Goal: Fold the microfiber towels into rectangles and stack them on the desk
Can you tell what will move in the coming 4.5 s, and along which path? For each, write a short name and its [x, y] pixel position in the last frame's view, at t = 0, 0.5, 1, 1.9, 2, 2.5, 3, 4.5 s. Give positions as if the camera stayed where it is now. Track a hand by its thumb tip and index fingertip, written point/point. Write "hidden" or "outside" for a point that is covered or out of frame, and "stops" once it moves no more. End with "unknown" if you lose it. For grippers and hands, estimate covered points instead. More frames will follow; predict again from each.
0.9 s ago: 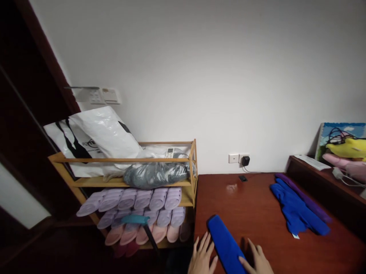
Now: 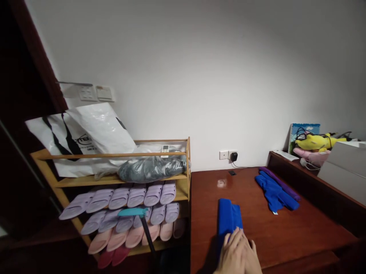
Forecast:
blue microfiber towel: [229, 228] [226, 239] [230, 241] [246, 238] [246, 235] [243, 228] [245, 223] [245, 237]
left hand: [243, 252]/[249, 239] [205, 252]/[212, 237] [236, 237]/[235, 225] [236, 242]/[238, 222] [241, 240]/[237, 222] [228, 242]/[225, 224] [226, 242]/[225, 223] [204, 234]/[202, 219]

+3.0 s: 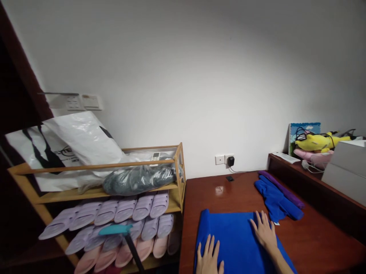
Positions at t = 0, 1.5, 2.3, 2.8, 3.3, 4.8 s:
blue microfiber towel: [239, 244] [238, 263] [237, 255] [238, 253] [238, 236] [245, 249]
left hand: [220, 267]/[220, 241] [194, 257]/[192, 238] [186, 231]/[185, 220] [205, 247]/[202, 231] [204, 246]/[202, 230] unknown

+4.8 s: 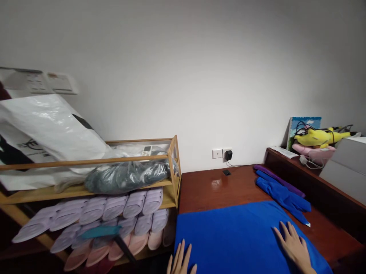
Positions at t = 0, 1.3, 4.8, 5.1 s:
blue microfiber towel: [240, 241] [239, 235] [242, 232] [237, 232]
right hand: [277, 235]/[276, 223] [287, 232]/[284, 221] unknown

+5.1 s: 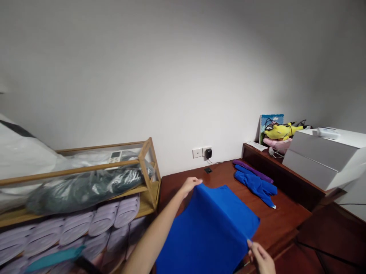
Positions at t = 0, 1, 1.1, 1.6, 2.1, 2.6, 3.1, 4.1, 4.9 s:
blue microfiber towel: [213, 227] [190, 211] [189, 212] [190, 236] outside [195, 265] [196, 239] [193, 237] [196, 253]
left hand: [203, 181]/[201, 184] [150, 185]/[151, 179] [149, 185]/[150, 180] [133, 207]/[132, 205] [103, 271]/[101, 273] [163, 208]/[162, 211] unknown
right hand: [248, 241]/[245, 247] [231, 176]/[232, 169] [231, 177]/[233, 170] [246, 185]/[247, 181] [254, 210]/[256, 206] [217, 197]/[221, 200] [215, 192]/[216, 195] [203, 228]/[206, 213] outside/[219, 270]

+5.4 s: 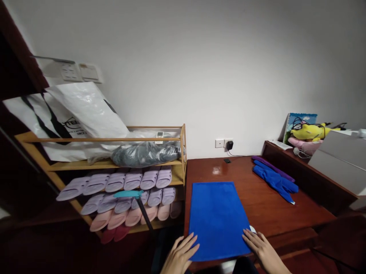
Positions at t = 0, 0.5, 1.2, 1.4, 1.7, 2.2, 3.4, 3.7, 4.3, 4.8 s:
blue microfiber towel: [218, 218] [218, 217] [215, 207] [213, 206] [213, 207] [214, 207] [205, 180] [206, 176] stops
left hand: [189, 257]/[203, 244] [200, 232]/[201, 214] [206, 191]/[205, 183] [202, 190]/[200, 182] [201, 188]/[199, 180] unknown
right hand: [253, 248]/[242, 235] [240, 229]/[238, 212] [212, 190]/[214, 184] [222, 187]/[226, 181] [224, 185]/[228, 179] [221, 217]/[222, 203] [210, 190]/[213, 181] [209, 185]/[212, 177] [217, 183]/[217, 177] [275, 195]/[278, 192]

